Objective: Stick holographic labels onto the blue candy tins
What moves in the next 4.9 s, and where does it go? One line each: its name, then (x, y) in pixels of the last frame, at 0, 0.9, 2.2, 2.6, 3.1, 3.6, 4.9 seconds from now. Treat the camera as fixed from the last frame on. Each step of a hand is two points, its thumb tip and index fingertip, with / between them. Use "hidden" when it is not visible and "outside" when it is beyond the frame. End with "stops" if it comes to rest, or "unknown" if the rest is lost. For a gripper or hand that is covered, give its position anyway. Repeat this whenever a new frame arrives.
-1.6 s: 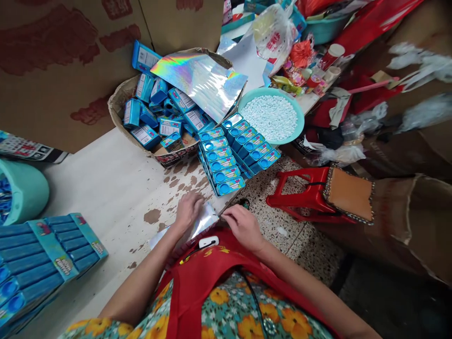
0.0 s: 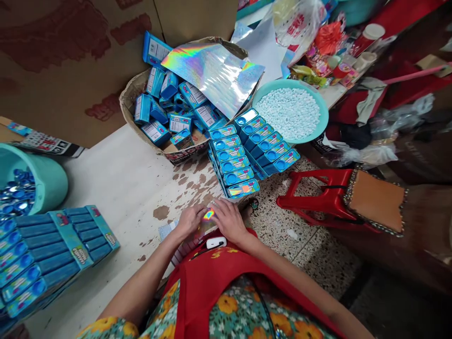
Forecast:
holographic label sheet: (198, 221) (199, 221) (207, 222) (197, 227) (195, 224) (195, 222) (202, 221)
left hand: (207, 209)/(206, 217) (206, 210)/(203, 218) (225, 181)/(222, 179) (200, 217)/(198, 220) (198, 211)/(199, 215) (197, 209)/(198, 214) (215, 175)/(211, 173)
right hand: (213, 219)/(210, 206) (217, 220)/(210, 209) (246, 169)/(252, 164) (215, 215)/(210, 207) (206, 214)/(203, 204) (207, 217)/(207, 217) (243, 157)/(244, 156)

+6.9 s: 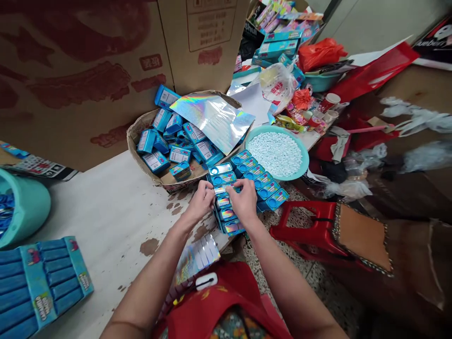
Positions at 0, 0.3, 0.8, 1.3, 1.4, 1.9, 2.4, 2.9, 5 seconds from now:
holographic label sheet: (196, 258) (196, 258) (175, 275) (176, 265) (182, 271) (182, 271) (182, 271) (174, 275) (172, 273)
left hand: (215, 193)/(214, 193) (205, 209)/(203, 209) (183, 253)/(180, 262) (179, 248)/(181, 253) (182, 241)/(187, 237) (211, 184)/(213, 180) (206, 193)/(204, 191) (179, 255)/(178, 263) unknown
right hand: (229, 188)/(233, 188) (238, 190)/(238, 182) (191, 257)/(183, 247) (192, 257)/(191, 258) (194, 251)/(193, 253) (225, 181)/(226, 183) (232, 178)/(232, 170) (184, 260)/(177, 251) (250, 203)/(234, 201)

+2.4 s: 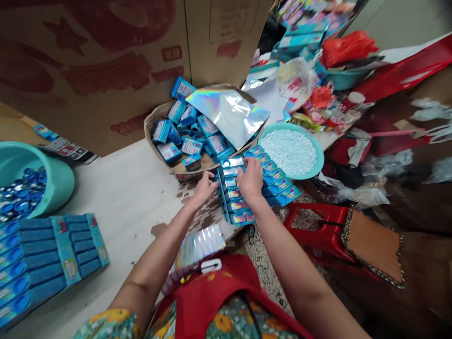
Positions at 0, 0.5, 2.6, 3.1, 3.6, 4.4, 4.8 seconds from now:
display pack of blue candy tins: (235, 191) (235, 191) (239, 190) (165, 233) (132, 235) (133, 241) (133, 241)
holographic label sheet: (198, 246) (184, 251) (183, 248) (183, 248) (183, 248) (198, 244) (185, 252)
left hand: (217, 180)/(215, 178) (188, 235)/(187, 243) unknown
right hand: (244, 166)/(245, 159) (193, 240)/(186, 231) (261, 192)/(244, 190) (173, 233)/(169, 225) (187, 226)/(186, 223) (227, 212)/(241, 192) (198, 235)/(197, 222)

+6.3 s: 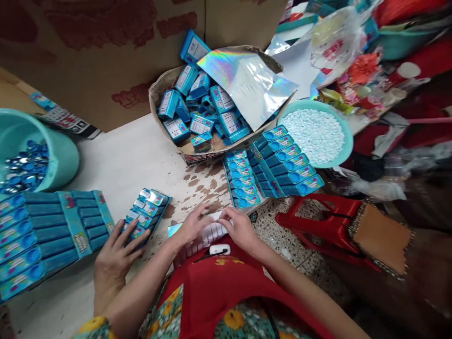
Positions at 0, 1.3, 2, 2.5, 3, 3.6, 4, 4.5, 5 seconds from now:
left hand: (212, 216)/(215, 210) (193, 224)/(194, 225) (192, 215)/(192, 217) (234, 199)/(235, 200) (234, 197)/(231, 194) (190, 224)/(186, 230) (187, 221)/(186, 226) (226, 198)/(225, 198) (230, 187)/(229, 184)
right hand: (220, 219)/(221, 222) (201, 222)/(197, 216) (201, 227)/(202, 228) (243, 197)/(244, 199) (255, 189)/(258, 186) (195, 229)/(189, 219) (196, 233)/(195, 231) (235, 195)/(236, 197) (250, 178)/(253, 176)

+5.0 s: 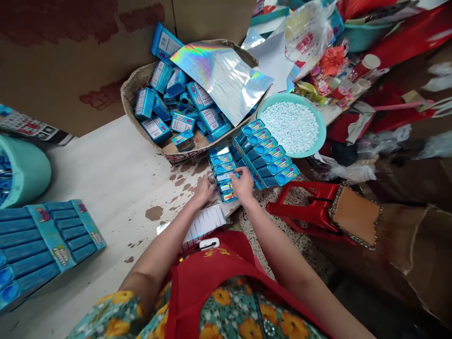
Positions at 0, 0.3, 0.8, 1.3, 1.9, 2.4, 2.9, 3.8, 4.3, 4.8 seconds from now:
left hand: (215, 181)/(213, 179) (173, 224)/(172, 219) (164, 225)/(162, 231) (180, 208)/(182, 200) (215, 167)/(214, 163) (188, 192)/(187, 190) (161, 225)/(161, 232) (162, 221)/(161, 227) (163, 221)/(162, 226) (164, 221)/(163, 223)
right hand: (233, 172)/(236, 169) (205, 197)/(203, 192) (173, 233)/(164, 227) (181, 204)/(185, 206) (227, 163)/(228, 164) (227, 173)/(228, 163) (167, 230)/(161, 225) (166, 228)/(165, 223) (164, 239)/(161, 228) (167, 240)/(159, 231)

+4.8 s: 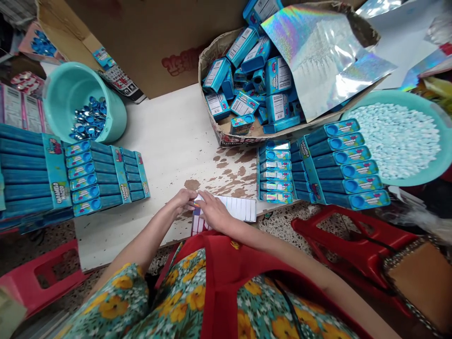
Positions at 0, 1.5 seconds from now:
holographic label sheet: (225, 209) (244, 206)
left hand: (202, 196)/(200, 198) (272, 150)/(268, 149)
right hand: (201, 214)/(196, 203) (284, 150)/(282, 150)

